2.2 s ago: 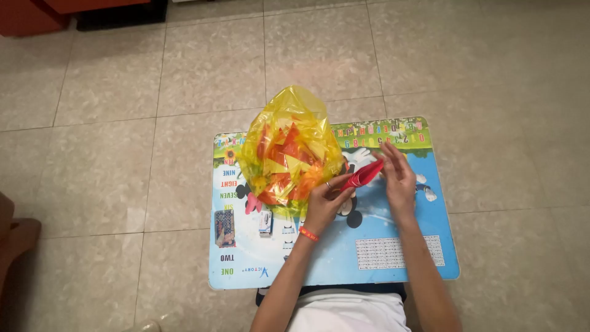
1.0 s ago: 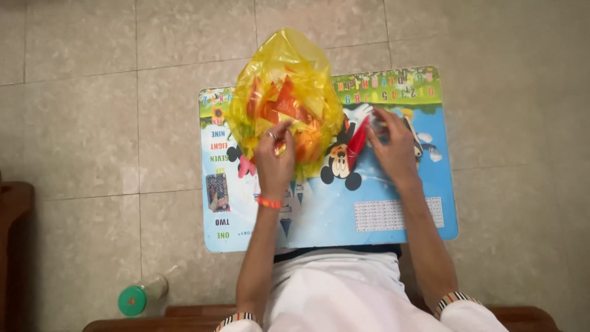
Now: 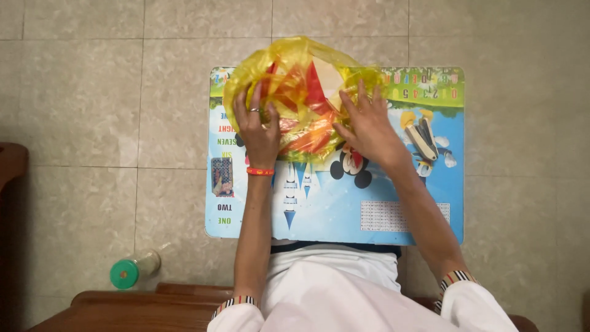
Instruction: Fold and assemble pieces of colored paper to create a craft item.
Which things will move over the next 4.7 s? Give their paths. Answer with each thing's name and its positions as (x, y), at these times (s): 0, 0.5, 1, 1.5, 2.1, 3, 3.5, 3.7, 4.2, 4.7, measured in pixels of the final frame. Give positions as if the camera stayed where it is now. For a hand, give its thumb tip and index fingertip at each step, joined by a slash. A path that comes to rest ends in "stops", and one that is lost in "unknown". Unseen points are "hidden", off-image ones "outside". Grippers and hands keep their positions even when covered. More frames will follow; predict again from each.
red paper triangle: hidden hidden hidden (298, 104) (310, 96) (336, 113) (332, 125) (325, 113) (323, 147) (338, 165)
white-backed paper triangle: hidden hidden hidden hidden (298, 110) (357, 135) (355, 141) (355, 125) (354, 122) (354, 145)
left hand: (270, 104)/(259, 82) (274, 113)/(272, 107) (261, 117)/(262, 115) (271, 120)/(268, 119) (267, 119)/(268, 117) (288, 122)/(292, 109) (324, 139)/(324, 130) (315, 126)/(314, 123) (319, 145)/(317, 139) (329, 155)/(330, 147)
right hand: (335, 124)/(342, 92) (310, 97)/(307, 86) (316, 104)/(318, 68) (294, 122)/(299, 81) (306, 104)/(310, 96) (366, 103)/(363, 109) (357, 115)/(359, 117) (362, 110)/(363, 109) (366, 114)/(364, 113) (351, 136)/(352, 130)

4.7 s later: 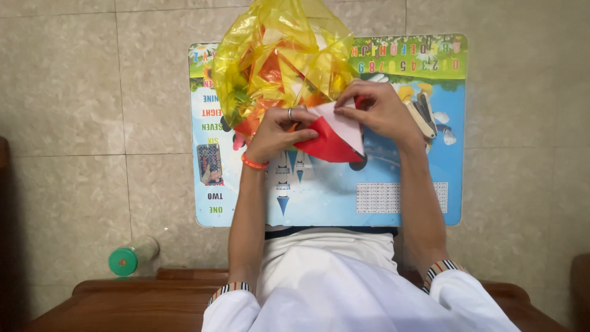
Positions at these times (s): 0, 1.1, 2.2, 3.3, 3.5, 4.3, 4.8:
red paper triangle: (325, 145) (331, 105) (331, 109) (324, 105) (319, 104) stops
white-backed paper triangle: (342, 124) (325, 98) hidden hidden hidden hidden hidden
left hand: (315, 135)/(317, 125) (318, 112)/(316, 96) (314, 108)/(316, 98) (305, 104)/(305, 98) stops
right hand: (339, 114)/(340, 107) (344, 101)/(342, 91) (341, 103)/(340, 95) (344, 120)/(340, 93) (343, 113)/(340, 98) (340, 120)/(339, 104) (341, 120)/(338, 107)

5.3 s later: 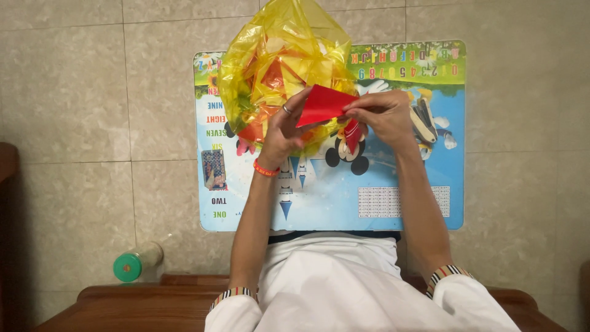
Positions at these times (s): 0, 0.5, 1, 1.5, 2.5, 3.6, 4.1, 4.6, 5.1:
red paper triangle: (324, 105) (316, 115) (304, 105) (315, 96) (325, 94) (326, 93) (325, 93) (327, 91) (329, 88)
left hand: (308, 143)/(309, 88) (331, 130)/(325, 101) (313, 113)/(311, 106) (307, 109)/(304, 100) (311, 111)/(312, 104) (313, 111)/(313, 105) (312, 109)/(313, 103) (312, 107)/(312, 102) (313, 109)/(304, 89)
right hand: (349, 110)/(347, 106) (340, 116)/(339, 114) (331, 114)/(333, 104) (337, 108)/(334, 103) (335, 103)/(332, 102) (334, 106)/(332, 105) (335, 102)/(333, 102) stops

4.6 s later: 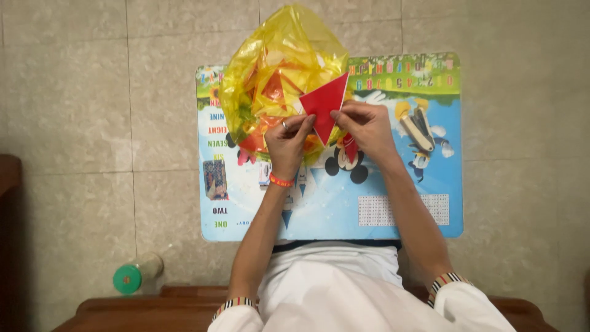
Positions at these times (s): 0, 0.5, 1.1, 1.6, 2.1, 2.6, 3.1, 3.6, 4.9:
red paper triangle: (325, 103) (328, 100) (332, 95) (335, 99) (341, 115) (344, 118) (347, 119) (350, 122) (327, 131)
left hand: (311, 119)/(312, 114) (312, 121)/(304, 102) (325, 127)/(319, 117) (316, 124)/(313, 117) (313, 128)/(314, 122) (314, 124)/(315, 115) (316, 124)/(320, 114) (321, 129)/(323, 118) (301, 122)/(305, 116)
right hand: (335, 115)/(333, 116) (336, 112)/(333, 112) (337, 111)/(333, 111) (336, 116)/(337, 105) (351, 138)/(346, 120) (349, 129)/(348, 115) (348, 123)/(348, 105) (352, 129)/(347, 113) (335, 131)/(329, 121)

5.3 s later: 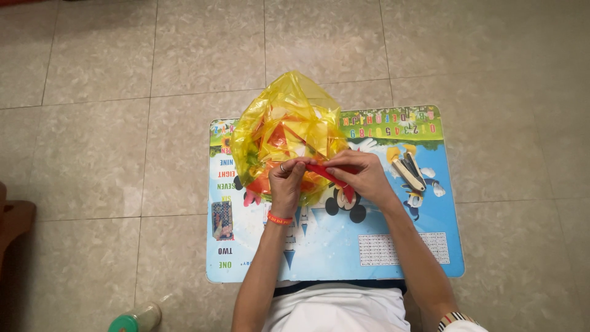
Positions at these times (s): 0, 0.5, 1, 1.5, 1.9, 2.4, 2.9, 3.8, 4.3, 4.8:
red paper triangle: (324, 172) (327, 165) (336, 173) (339, 175) (340, 172) (346, 164) (334, 162) (347, 151) (351, 152) (338, 163)
left hand: (302, 163)/(308, 159) (305, 162)/(306, 158) (313, 171)/(317, 165) (317, 174)/(321, 170) (320, 175)/(322, 167) (320, 173)/(323, 166) (323, 174)/(329, 173) (315, 168)/(322, 164) (325, 176)/(329, 172) (331, 183)/(335, 175)
right hand: (330, 173)/(325, 163) (332, 169)/(328, 157) (337, 176)/(329, 166) (337, 179)/(331, 170) (339, 174)/(333, 164) (342, 167)/(339, 149) (343, 175)/(338, 158) (351, 159)/(348, 153) (356, 160)/(352, 153) (345, 171)/(341, 163)

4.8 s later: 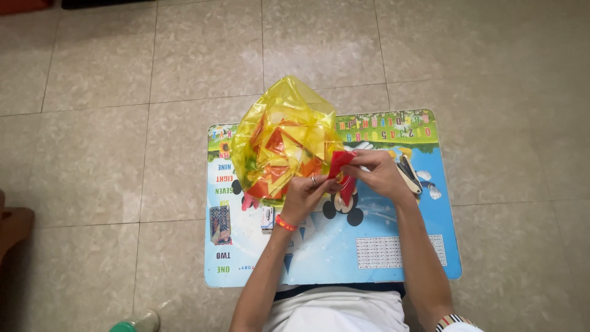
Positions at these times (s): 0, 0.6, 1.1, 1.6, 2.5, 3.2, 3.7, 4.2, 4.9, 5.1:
red paper triangle: (339, 162) (330, 157) (339, 157) (327, 146) (333, 154) (329, 158) (332, 157) (338, 153) (332, 159) (329, 166)
left hand: (332, 183)/(336, 175) (324, 178)/(333, 181) (331, 181)/(338, 186) (314, 170)/(314, 150) (323, 171)/(319, 154) (323, 170)/(318, 154) (336, 171)/(328, 145) (332, 169)/(333, 151) (328, 170)/(324, 160) (334, 174)/(330, 166)
right hand: (346, 171)/(342, 162) (337, 170)/(332, 166) (365, 144)/(364, 138) (331, 162)/(332, 143) (354, 147)/(343, 149) (347, 153)/(342, 150) (347, 151)/(344, 145) (349, 153)/(345, 147) (345, 158)/(343, 151) (342, 161)/(340, 153)

